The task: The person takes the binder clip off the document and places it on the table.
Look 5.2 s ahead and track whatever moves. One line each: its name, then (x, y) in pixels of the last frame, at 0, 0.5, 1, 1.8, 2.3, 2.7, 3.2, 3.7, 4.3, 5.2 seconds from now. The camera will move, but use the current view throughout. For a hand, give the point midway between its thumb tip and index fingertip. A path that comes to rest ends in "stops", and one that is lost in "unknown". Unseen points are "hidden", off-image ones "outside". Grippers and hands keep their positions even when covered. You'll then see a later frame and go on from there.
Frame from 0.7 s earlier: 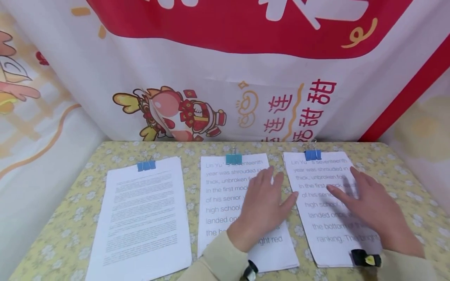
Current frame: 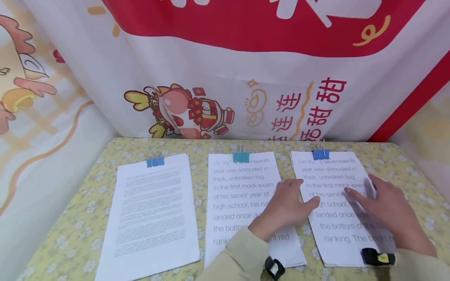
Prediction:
large-print paper stack: (340, 205) (341, 206) (344, 205) (342, 204) (341, 202) (347, 200) (342, 200) (332, 200) (293, 202) (255, 209)
blue binder clip: (321, 155) (322, 155) (323, 155) (323, 156) (319, 156) (316, 152) (315, 152) (306, 146) (277, 147) (243, 153)
left hand: (306, 186) (305, 184) (303, 183) (300, 178) (293, 178) (298, 177) (294, 179) (282, 172) (253, 164) (214, 160)
right hand: (355, 182) (356, 185) (365, 192) (366, 190) (372, 184) (372, 175) (371, 172) (354, 171) (316, 180) (283, 185)

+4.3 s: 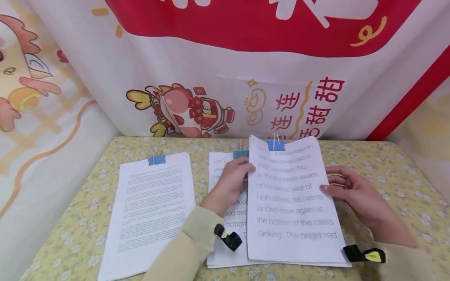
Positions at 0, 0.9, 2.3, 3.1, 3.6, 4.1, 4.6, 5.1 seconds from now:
large-print paper stack: (292, 197) (255, 205) (248, 206) (249, 209) stops
blue binder clip: (276, 145) (244, 151) (237, 149) (241, 150) (242, 151) (241, 153) (240, 154) (242, 148)
left hand: (253, 162) (214, 159) (206, 158) (210, 159) (210, 159) (213, 162) stops
right hand: (315, 178) (282, 183) (277, 177) (232, 131) (231, 136) (231, 140) (230, 140) (234, 133)

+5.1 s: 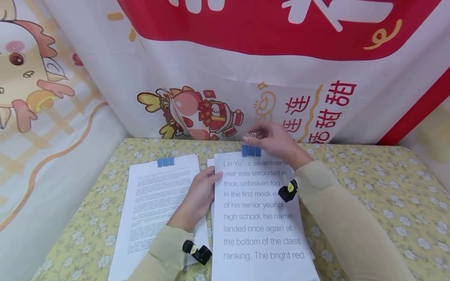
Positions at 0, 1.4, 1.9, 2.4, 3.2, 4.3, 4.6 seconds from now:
large-print paper stack: (259, 215) (289, 213) (317, 214) (336, 212) (355, 213) stops
blue binder clip: (251, 151) (393, 180) (399, 182) (404, 183) stops
left hand: (220, 167) (245, 166) (269, 167) (287, 166) (303, 167) (247, 161) (228, 163)
right hand: (243, 136) (393, 168) unknown

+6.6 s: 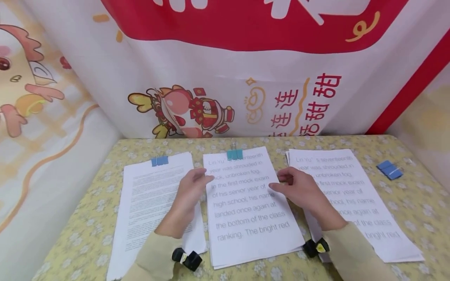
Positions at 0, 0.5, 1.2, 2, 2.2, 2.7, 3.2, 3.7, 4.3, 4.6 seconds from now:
large-print paper stack: (248, 203) (247, 204) (250, 205) (247, 204) (251, 207) (261, 207) (260, 207) (260, 202) (256, 203) (255, 203)
teal binder clip: (235, 155) (235, 154) (236, 155) (238, 150) (242, 150) (255, 151) (254, 150) (255, 147) (259, 133) (279, 135)
left hand: (206, 172) (203, 170) (213, 161) (208, 156) (210, 156) (220, 157) (221, 156) (220, 159) (216, 160) (215, 159)
right hand: (270, 179) (269, 180) (269, 180) (270, 169) (266, 152) (250, 129) (246, 135) (247, 133) (257, 118) (277, 119)

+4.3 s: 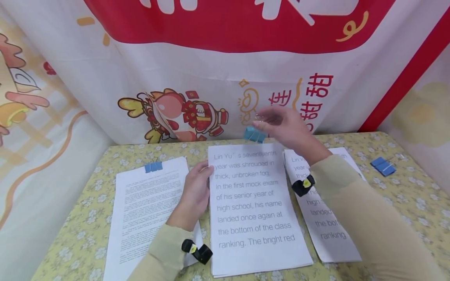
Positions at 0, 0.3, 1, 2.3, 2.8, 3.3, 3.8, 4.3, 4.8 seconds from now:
teal binder clip: (255, 135) (275, 136) (347, 160) hidden (402, 190) stops
left hand: (212, 163) (210, 162) (212, 163) (202, 159) (187, 163) (147, 169) (119, 186) (115, 193) (117, 193)
right hand: (252, 119) (271, 120) (352, 144) unknown

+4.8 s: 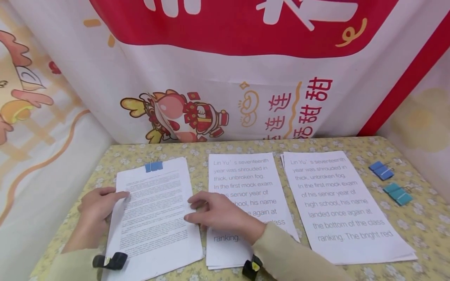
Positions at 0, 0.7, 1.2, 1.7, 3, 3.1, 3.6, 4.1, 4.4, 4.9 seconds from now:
small-print paper stack: (154, 216) (153, 215) (152, 214) (144, 211) (210, 208) (212, 207) (220, 207) (224, 207) stops
blue binder clip: (154, 166) (155, 166) (153, 161) (149, 154) (220, 153) (221, 153) (228, 150) (230, 150) (234, 150) (238, 142)
left hand: (117, 191) (114, 178) (109, 172) (105, 165) (179, 157) (181, 157) (189, 155) stops
right hand: (184, 209) (181, 212) (181, 212) (191, 193) (219, 144) (220, 144) (224, 140) (227, 140) (231, 137) (238, 129)

